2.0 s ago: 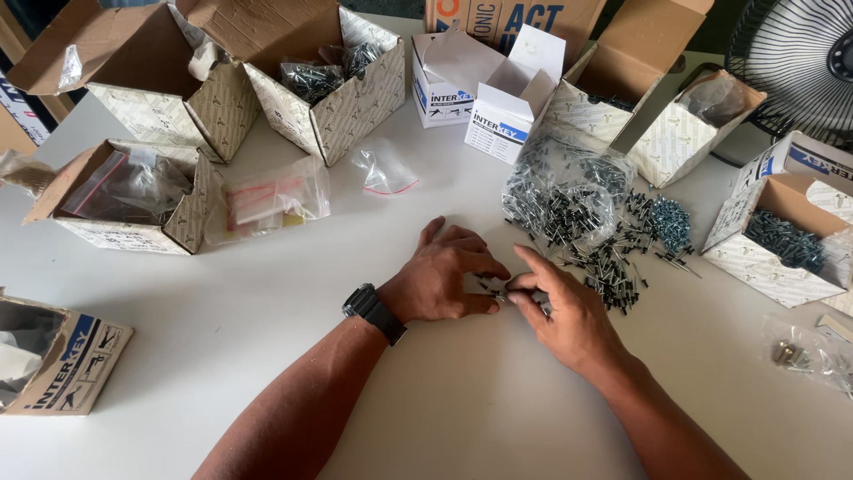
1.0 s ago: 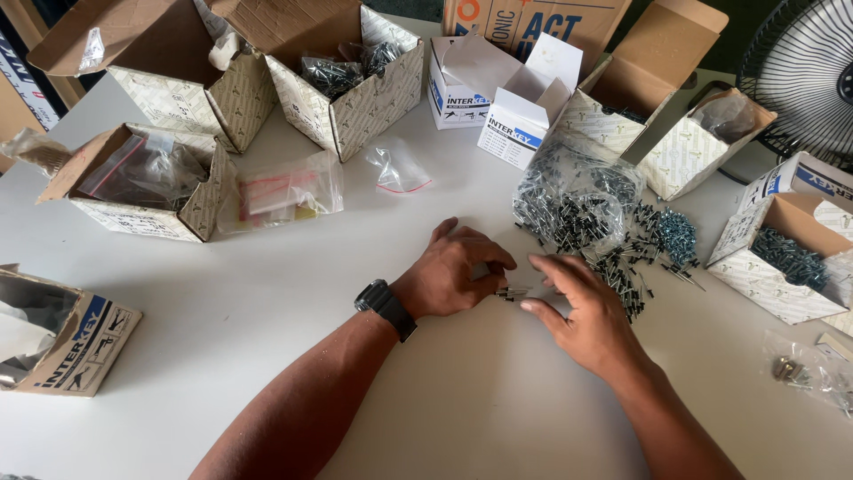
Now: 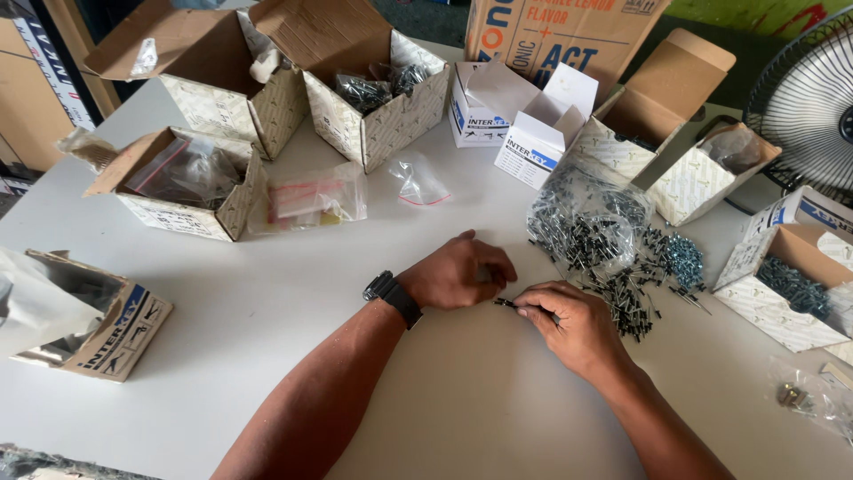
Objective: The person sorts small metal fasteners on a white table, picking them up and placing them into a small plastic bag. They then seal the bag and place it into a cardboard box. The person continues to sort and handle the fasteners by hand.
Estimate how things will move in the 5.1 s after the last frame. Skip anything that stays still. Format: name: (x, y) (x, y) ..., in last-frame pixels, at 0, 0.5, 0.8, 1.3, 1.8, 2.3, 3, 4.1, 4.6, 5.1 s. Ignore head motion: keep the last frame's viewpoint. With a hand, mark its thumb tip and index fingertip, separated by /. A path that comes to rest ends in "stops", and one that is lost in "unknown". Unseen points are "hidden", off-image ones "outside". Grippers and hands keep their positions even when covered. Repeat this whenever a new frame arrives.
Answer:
small bunch of black rivets: (507, 304) (472, 221) stops
small bunch of black rivets: hidden hidden hidden hidden hidden (574, 340) (548, 318) (536, 312) (533, 317) (532, 318)
left hand: (503, 290)/(509, 287) (437, 200)/(440, 189) (433, 196)/(439, 188) (433, 195)/(440, 188) (506, 268)/(514, 270) (509, 286)/(515, 278) (530, 317)/(531, 313) (522, 316)/(530, 307) (521, 319)/(529, 307) (523, 332)/(533, 306)
right hand: (523, 305)/(518, 303) (477, 225)/(475, 221) (471, 224)/(471, 216) (475, 230)/(477, 211) (524, 322)/(514, 303) (584, 306)/(580, 285) (562, 321)/(566, 273) (556, 312)/(566, 268) (555, 311)/(566, 266) (553, 314)/(565, 260)

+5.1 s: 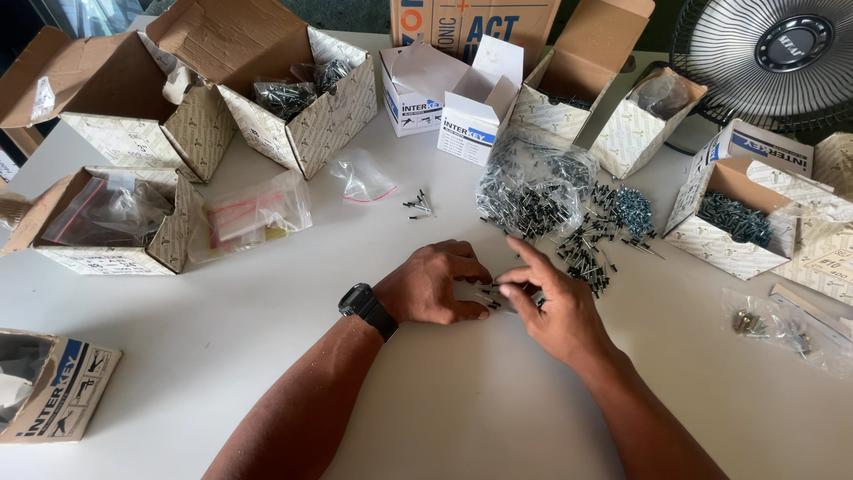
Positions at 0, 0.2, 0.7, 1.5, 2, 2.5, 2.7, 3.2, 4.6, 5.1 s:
small bunch of black rivets: (489, 296) (494, 298) (493, 297) (495, 296) (488, 296) (420, 291) (411, 247) (418, 210) hidden hidden
left hand: (482, 312)/(489, 285) (484, 312)/(489, 285) (481, 302)/(488, 285) (461, 261)/(476, 253) (379, 193)/(389, 180) (343, 187)/(352, 177) (345, 185)/(354, 176) (348, 185)/(357, 177) (481, 275)/(485, 273) (466, 249)/(456, 204)
right hand: (508, 288)/(510, 234) (525, 290)/(523, 231) (507, 308)/(504, 244) (523, 295)/(505, 265) (497, 303)/(485, 294) (426, 295)/(418, 300) (420, 247)/(405, 254) (412, 213)/(424, 177) (467, 373)/(458, 350) (471, 366)/(458, 349)

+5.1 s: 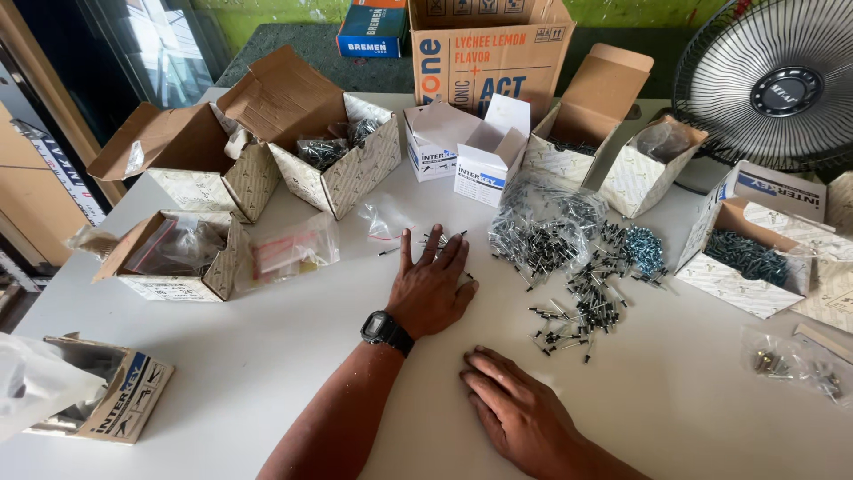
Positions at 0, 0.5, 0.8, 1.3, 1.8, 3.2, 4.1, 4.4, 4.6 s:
left hand: (474, 283)/(465, 242) (462, 273)/(458, 272) (431, 256)/(436, 247) (379, 253)/(381, 250) (385, 251)/(385, 234) (398, 250)/(403, 230) (403, 251)/(408, 234) (410, 249)/(417, 234) (396, 243)/(404, 227)
right hand: (475, 393)/(463, 376) (474, 394)/(463, 376) (473, 394)/(463, 376) (474, 396)/(463, 377) (437, 368)/(459, 303) (396, 313)/(444, 261) (398, 312)/(443, 259) (397, 311)/(442, 258) (400, 315)/(444, 266)

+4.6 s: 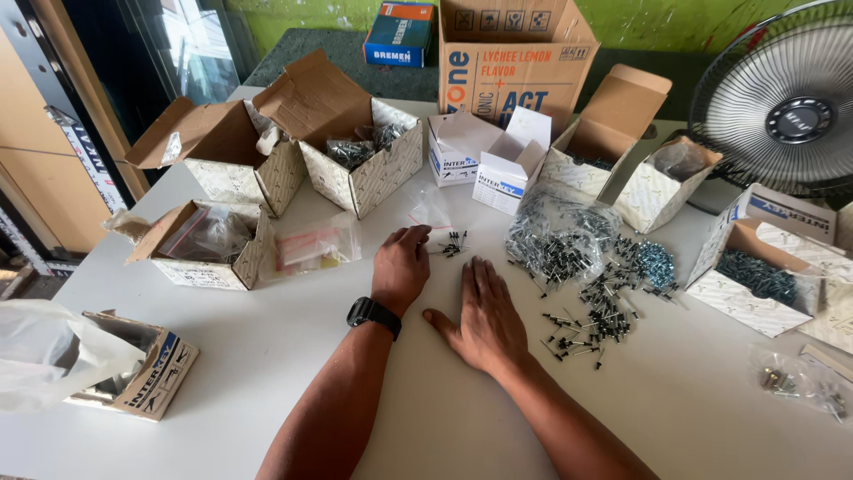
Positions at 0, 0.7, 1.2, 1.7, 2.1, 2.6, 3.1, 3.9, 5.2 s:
handful of black rivets: hidden (575, 337) (574, 329) (561, 340) (539, 338) (545, 348) (540, 341) (523, 338) (556, 344)
left hand: (419, 246)/(427, 231) (444, 252)/(435, 221) (498, 305)/(505, 294) (515, 325)/(522, 309) (524, 336)/(528, 321) (515, 328)/(510, 332) (507, 324)/(509, 326) (521, 348)/(521, 326) (523, 342)/(517, 337)
right hand: (423, 314)/(465, 269) (441, 441)/(461, 352) (528, 348)/(524, 325) (585, 343)/(558, 321) (551, 341)/(546, 294) (577, 333)/(586, 288) (547, 340)/(554, 291) (540, 346)/(549, 294) (575, 353)/(580, 286)

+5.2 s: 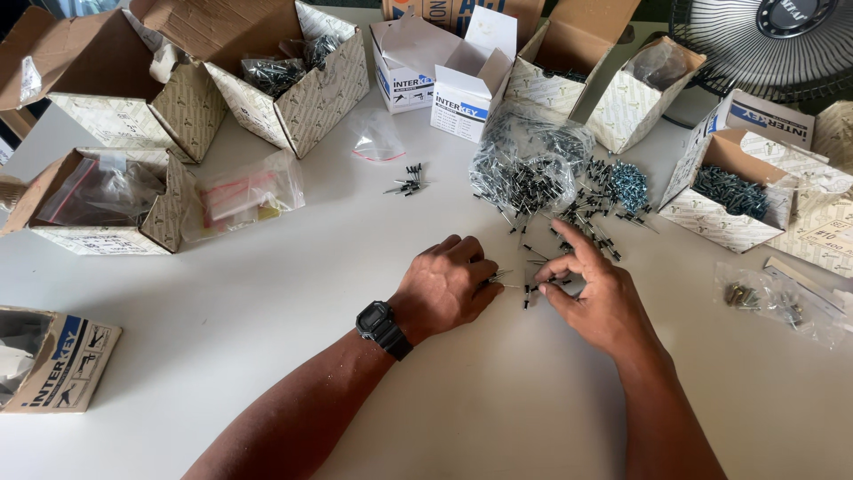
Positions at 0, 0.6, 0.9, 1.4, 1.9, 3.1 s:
handful of black rivets: (528, 284) (521, 285) (514, 283) (503, 286) (494, 283) (501, 271)
right hand: (547, 290)/(553, 218) (540, 304)/(526, 243) (531, 296)/(514, 243) (519, 302)/(508, 253) (505, 301)/(506, 250) (516, 270)/(507, 259)

